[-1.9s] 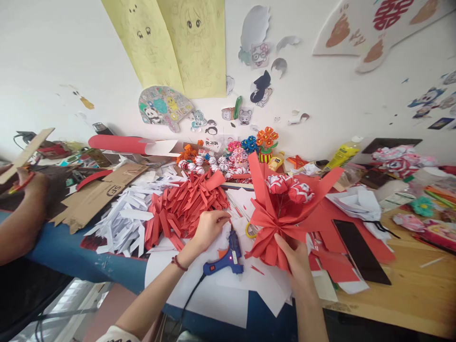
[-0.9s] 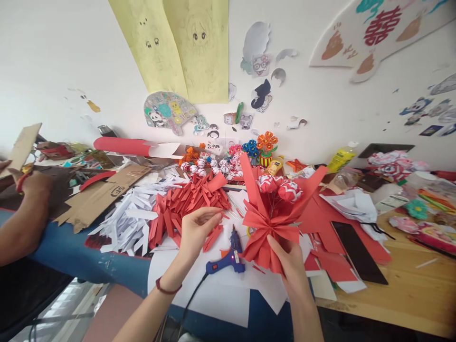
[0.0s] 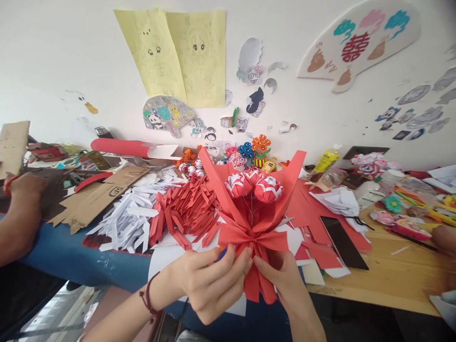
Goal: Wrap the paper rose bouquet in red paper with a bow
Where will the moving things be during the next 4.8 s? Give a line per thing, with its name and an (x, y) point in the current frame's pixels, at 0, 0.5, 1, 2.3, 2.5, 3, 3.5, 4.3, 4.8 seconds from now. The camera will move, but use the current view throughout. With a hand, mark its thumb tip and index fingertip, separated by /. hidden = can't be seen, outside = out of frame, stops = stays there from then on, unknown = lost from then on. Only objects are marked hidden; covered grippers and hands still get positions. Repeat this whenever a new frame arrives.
red paper rose bouquet with bow: (252, 219) (254, 219) (254, 220) (253, 219) (253, 219) (255, 218) (258, 219) (259, 207) (265, 161)
left hand: (243, 273)/(244, 268) (244, 277)/(246, 265) (244, 269)/(246, 262) (244, 266)/(248, 258) (244, 265)/(249, 257) (230, 258)/(249, 244) (232, 255)/(250, 243) (235, 238)/(255, 228) (247, 188)/(258, 181)
right hand: (253, 254)/(250, 239) (253, 255)/(252, 240) (254, 254)/(251, 239) (253, 258)/(253, 240) (252, 259)/(253, 241) (254, 253)/(253, 237) (255, 253)/(255, 238) (256, 239)/(257, 224) (259, 189)/(260, 180)

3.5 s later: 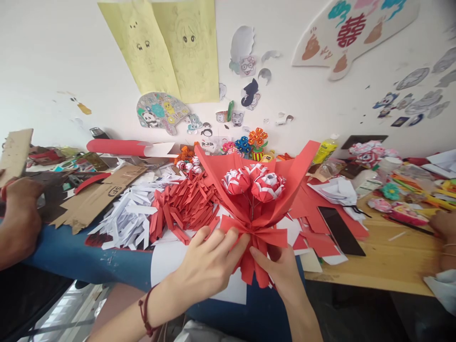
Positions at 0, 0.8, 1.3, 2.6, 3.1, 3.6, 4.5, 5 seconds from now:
red paper rose bouquet with bow: (253, 211) (255, 199) (259, 154) (248, 135) (248, 135) (248, 136) (251, 134) (253, 134)
left hand: (228, 247)/(246, 235) (231, 231)/(250, 220) (242, 181)/(253, 174) (230, 162)/(239, 160) (233, 164)/(243, 158) (233, 166)/(241, 159) (234, 166)/(245, 158) (235, 168)/(246, 157)
right hand: (250, 244)/(252, 230) (252, 231)/(254, 216) (255, 181)/(256, 173) (244, 157)/(248, 153) stops

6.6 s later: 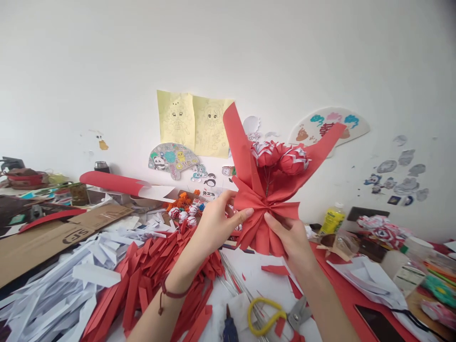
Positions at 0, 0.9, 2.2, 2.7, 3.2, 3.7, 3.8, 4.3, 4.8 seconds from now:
red paper rose bouquet with bow: (269, 186) (266, 189) (269, 194) (269, 195) (267, 194) (265, 191) (265, 191) (263, 189) (267, 195)
left hand: (251, 209)/(243, 200) (254, 211)/(245, 214) (256, 214)/(248, 215) (254, 214)/(248, 213) (251, 218)/(248, 217) (249, 214)/(248, 217) (249, 212)/(249, 215) (253, 208)/(249, 212) (255, 212)/(255, 211)
right hand: (265, 213)/(261, 207) (261, 211)/(261, 205) (265, 213)/(269, 210) (264, 213)/(267, 211) (264, 213)/(267, 210) (262, 212)/(261, 205) (261, 213)/(259, 207) (266, 222)/(257, 209) (265, 220)/(260, 212)

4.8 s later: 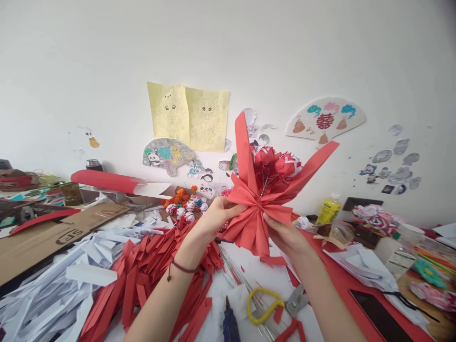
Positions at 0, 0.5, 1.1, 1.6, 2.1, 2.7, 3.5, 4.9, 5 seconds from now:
red paper rose bouquet with bow: (264, 188) (277, 179) (341, 173) (360, 184) (357, 177) (343, 174) (347, 174) (356, 182) (357, 181)
small red paper strip: hidden outside outside outside outside (293, 309) (290, 324) hidden hidden
left hand: (252, 206)/(252, 205) (249, 208)/(248, 209) (264, 281)/(259, 285) outside outside (300, 310)/(298, 307) (303, 327)/(296, 325) outside outside
right hand: (262, 213)/(257, 206) (276, 203)/(274, 197) (338, 202)/(345, 188) (357, 202)/(356, 198) (352, 202)/(351, 197) (341, 201)/(337, 197) (343, 201)/(342, 201) (350, 201)/(349, 204) (351, 201)/(346, 203)

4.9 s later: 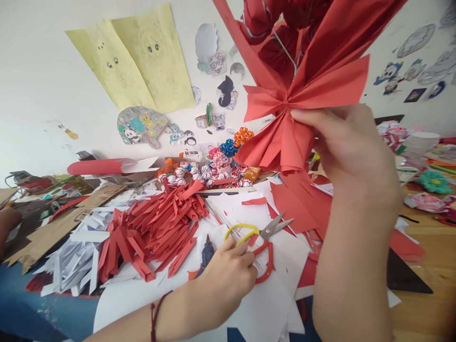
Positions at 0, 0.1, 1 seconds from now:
red paper rose bouquet with bow: (295, 74) (295, 72) (257, 91)
left hand: (250, 275)/(246, 284) (248, 272)/(246, 283) (200, 211)/(196, 223)
right hand: (291, 110)/(292, 115) (290, 110)/(289, 115) (263, 122)/(266, 120)

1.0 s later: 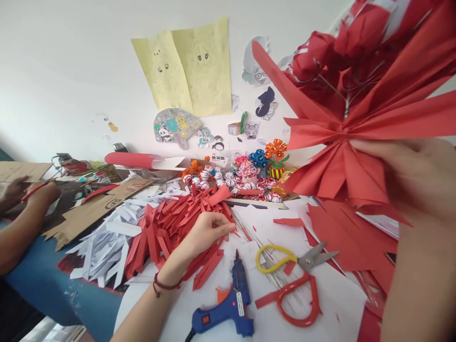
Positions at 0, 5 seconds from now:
small red paper strip: (236, 234) (235, 250)
left hand: (239, 224)/(230, 235) (234, 242)/(233, 246)

